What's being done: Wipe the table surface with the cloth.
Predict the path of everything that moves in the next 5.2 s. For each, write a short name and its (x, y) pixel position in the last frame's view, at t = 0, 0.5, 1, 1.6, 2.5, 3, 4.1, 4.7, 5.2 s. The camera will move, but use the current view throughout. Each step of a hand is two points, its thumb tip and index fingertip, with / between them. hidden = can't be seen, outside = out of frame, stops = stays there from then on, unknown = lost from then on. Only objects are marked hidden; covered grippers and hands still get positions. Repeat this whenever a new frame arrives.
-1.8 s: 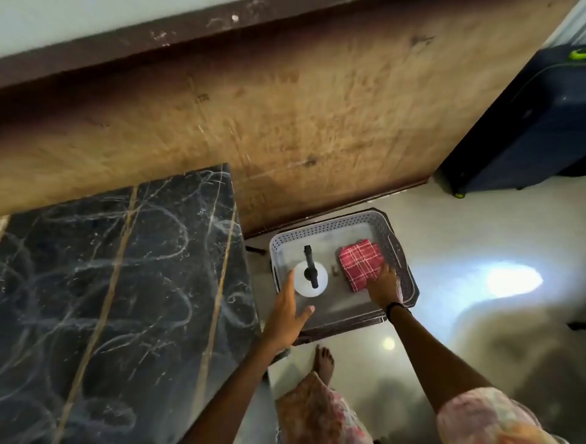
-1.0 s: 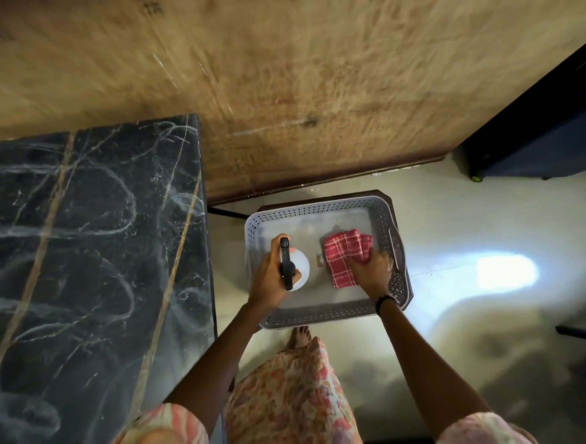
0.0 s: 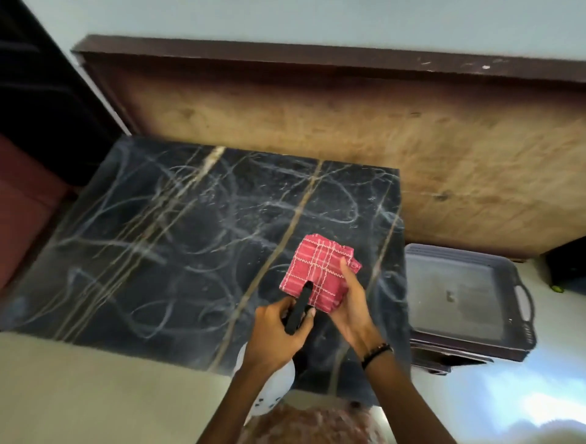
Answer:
white spray bottle with black nozzle: (273, 371) (137, 420) (96, 417) (35, 385) outside outside outside outside outside
red checked cloth: (320, 271) (203, 299) (183, 285) (121, 278) (54, 302) (71, 305) (57, 284) (56, 274) (75, 229)
left hand: (315, 311)/(300, 323) (197, 338)/(187, 351) (143, 315)/(138, 330) (94, 292)/(82, 304) outside outside outside outside outside
right hand: (339, 260)/(319, 258) (234, 279)/(207, 283) (206, 262)/(187, 268) (144, 249)/(121, 262) (28, 313)/(50, 286) (49, 311)/(65, 285) (34, 292)/(46, 267) (33, 283)/(44, 261) (44, 226)/(62, 213)

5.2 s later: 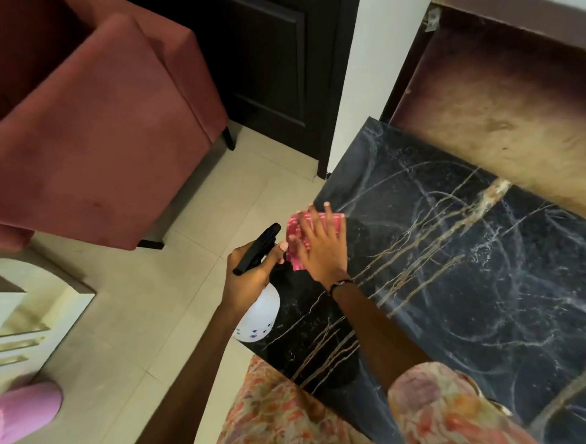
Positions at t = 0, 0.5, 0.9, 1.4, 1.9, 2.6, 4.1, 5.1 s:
white spray bottle with black nozzle: (258, 305) (292, 275) (306, 261) (314, 262) (319, 255) (326, 250) (327, 248) (332, 252)
red checked cloth: (315, 240) (352, 225) (357, 251) (338, 211) (360, 176) (359, 169) (460, 188) (456, 205)
left hand: (284, 242)/(281, 255) (315, 218)/(315, 230) (330, 208)/(329, 220) (335, 227)/(331, 217) (331, 220)/(344, 201) (339, 218)/(350, 206) (341, 216)/(355, 207) (353, 220)/(365, 209)
right hand: (295, 234)/(302, 214) (334, 221)/(341, 200) (342, 254)/(343, 228) (321, 224)/(320, 200) (336, 188)/(341, 170) (338, 185)/(338, 164) (430, 200)/(441, 178) (428, 216)/(433, 195)

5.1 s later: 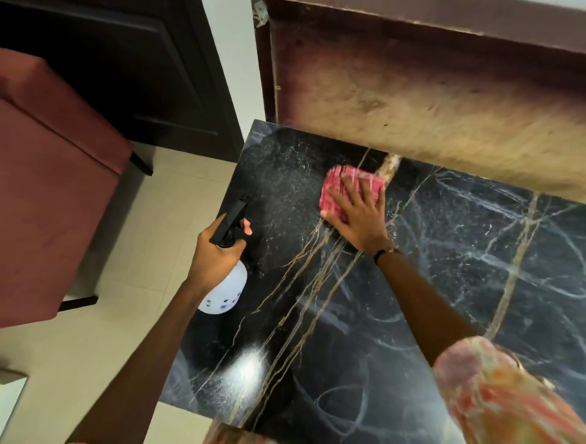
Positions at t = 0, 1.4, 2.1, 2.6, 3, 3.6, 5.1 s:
white spray bottle with black nozzle: (225, 282) (262, 352) (249, 415) (238, 432) (237, 438) outside outside
red checked cloth: (351, 193) (366, 279) (375, 308) (344, 352) (312, 341) (298, 390) outside
left hand: (242, 240)/(250, 226) (283, 307)/(295, 298) (275, 362)/(285, 352) (266, 380)/(276, 374) (273, 385)/(280, 372) (272, 395)/(278, 385) (325, 435)/(333, 418)
right hand: (326, 211)/(331, 187) (340, 303)/(346, 269) (344, 325)/(353, 290) (318, 381)/(322, 341) (278, 367)/(289, 327) (262, 419)/(271, 379) outside/(375, 433)

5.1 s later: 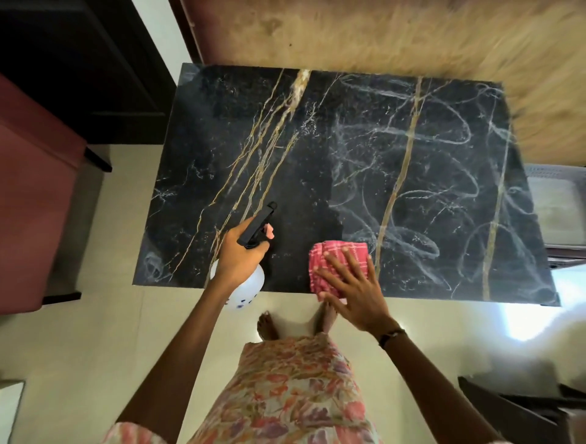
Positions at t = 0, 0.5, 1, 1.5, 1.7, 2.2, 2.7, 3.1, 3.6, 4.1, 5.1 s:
white spray bottle with black nozzle: (244, 279) (280, 274) (314, 266) (321, 256) (318, 245) (316, 207) (313, 181) (312, 162) (313, 143) (311, 141) (310, 137)
red checked cloth: (338, 268) (362, 276) (369, 272) (349, 228) (389, 227) (355, 206) (339, 168) (367, 127) (376, 111) (369, 105) (345, 80)
left hand: (267, 239)/(271, 228) (300, 241)/(308, 230) (330, 229)/(341, 218) (335, 218)/(344, 207) (332, 207)/(340, 196) (329, 178)/(338, 167) (327, 153)/(333, 141) (325, 136)/(335, 121) (328, 115)/(337, 102) (330, 110)/(334, 104) (327, 109)/(335, 96)
right hand: (324, 293)/(322, 265) (350, 303)/(344, 274) (361, 300)/(351, 275) (341, 255)/(331, 233) (380, 253)/(371, 229) (348, 231)/(338, 209) (328, 190)/(322, 171) (347, 143)/(348, 129) (359, 127)/(359, 113) (354, 124)/(353, 107) (326, 92)/(329, 78)

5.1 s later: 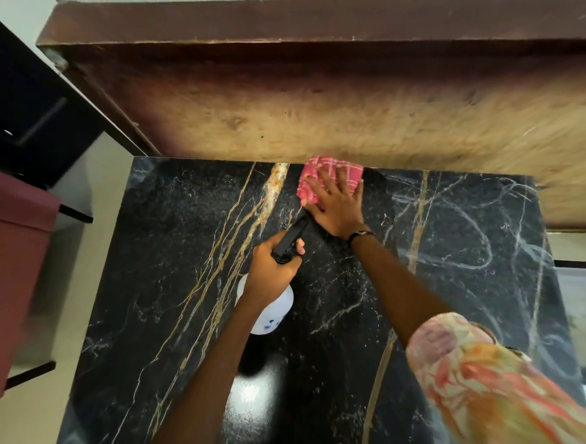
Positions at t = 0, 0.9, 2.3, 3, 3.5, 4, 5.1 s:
white spray bottle with black nozzle: (271, 304) (349, 299) (394, 391) (402, 442) outside outside outside
red checked cloth: (330, 182) (424, 211) (469, 245) (456, 285) (478, 334) (481, 403) outside
left hand: (298, 252)/(306, 245) (366, 251)/(378, 246) (408, 331)/(426, 325) (416, 376)/(435, 375) (421, 403)/(442, 401) (426, 408)/(444, 408) outside
right hand: (305, 200)/(310, 176) (407, 235)/(403, 208) (443, 265)/(440, 236) (428, 309)/(424, 276) (452, 364)/(447, 325) (468, 442)/(455, 398) outside

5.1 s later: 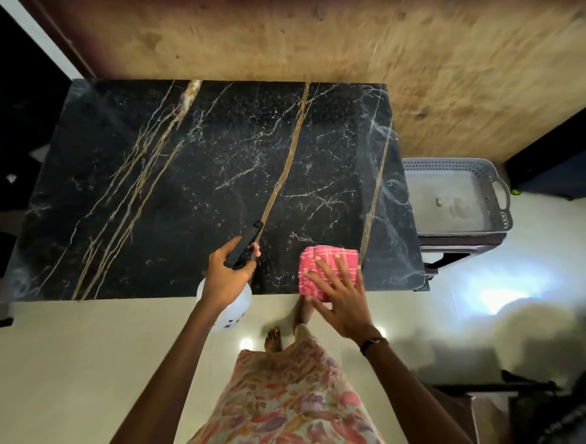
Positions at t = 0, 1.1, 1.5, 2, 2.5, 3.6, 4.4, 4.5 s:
white spray bottle with black nozzle: (231, 300) (309, 258) (325, 229) (337, 193) (339, 164) (336, 148) stops
red checked cloth: (328, 272) (367, 220) (382, 174) (390, 160) (386, 149) (331, 90) (376, 110) (373, 100)
left hand: (254, 257)/(260, 248) (324, 226)/(335, 216) (338, 199)/(347, 190) (347, 165)/(358, 153) (349, 136)/(356, 129) (342, 119)/(348, 113) stops
right hand: (310, 295)/(311, 268) (351, 239)/(348, 217) (364, 191)/(364, 173) (377, 178)/(373, 162) (377, 169)/(371, 150) (319, 109)/(314, 91) (359, 118)/(364, 102) (354, 108)/(365, 89)

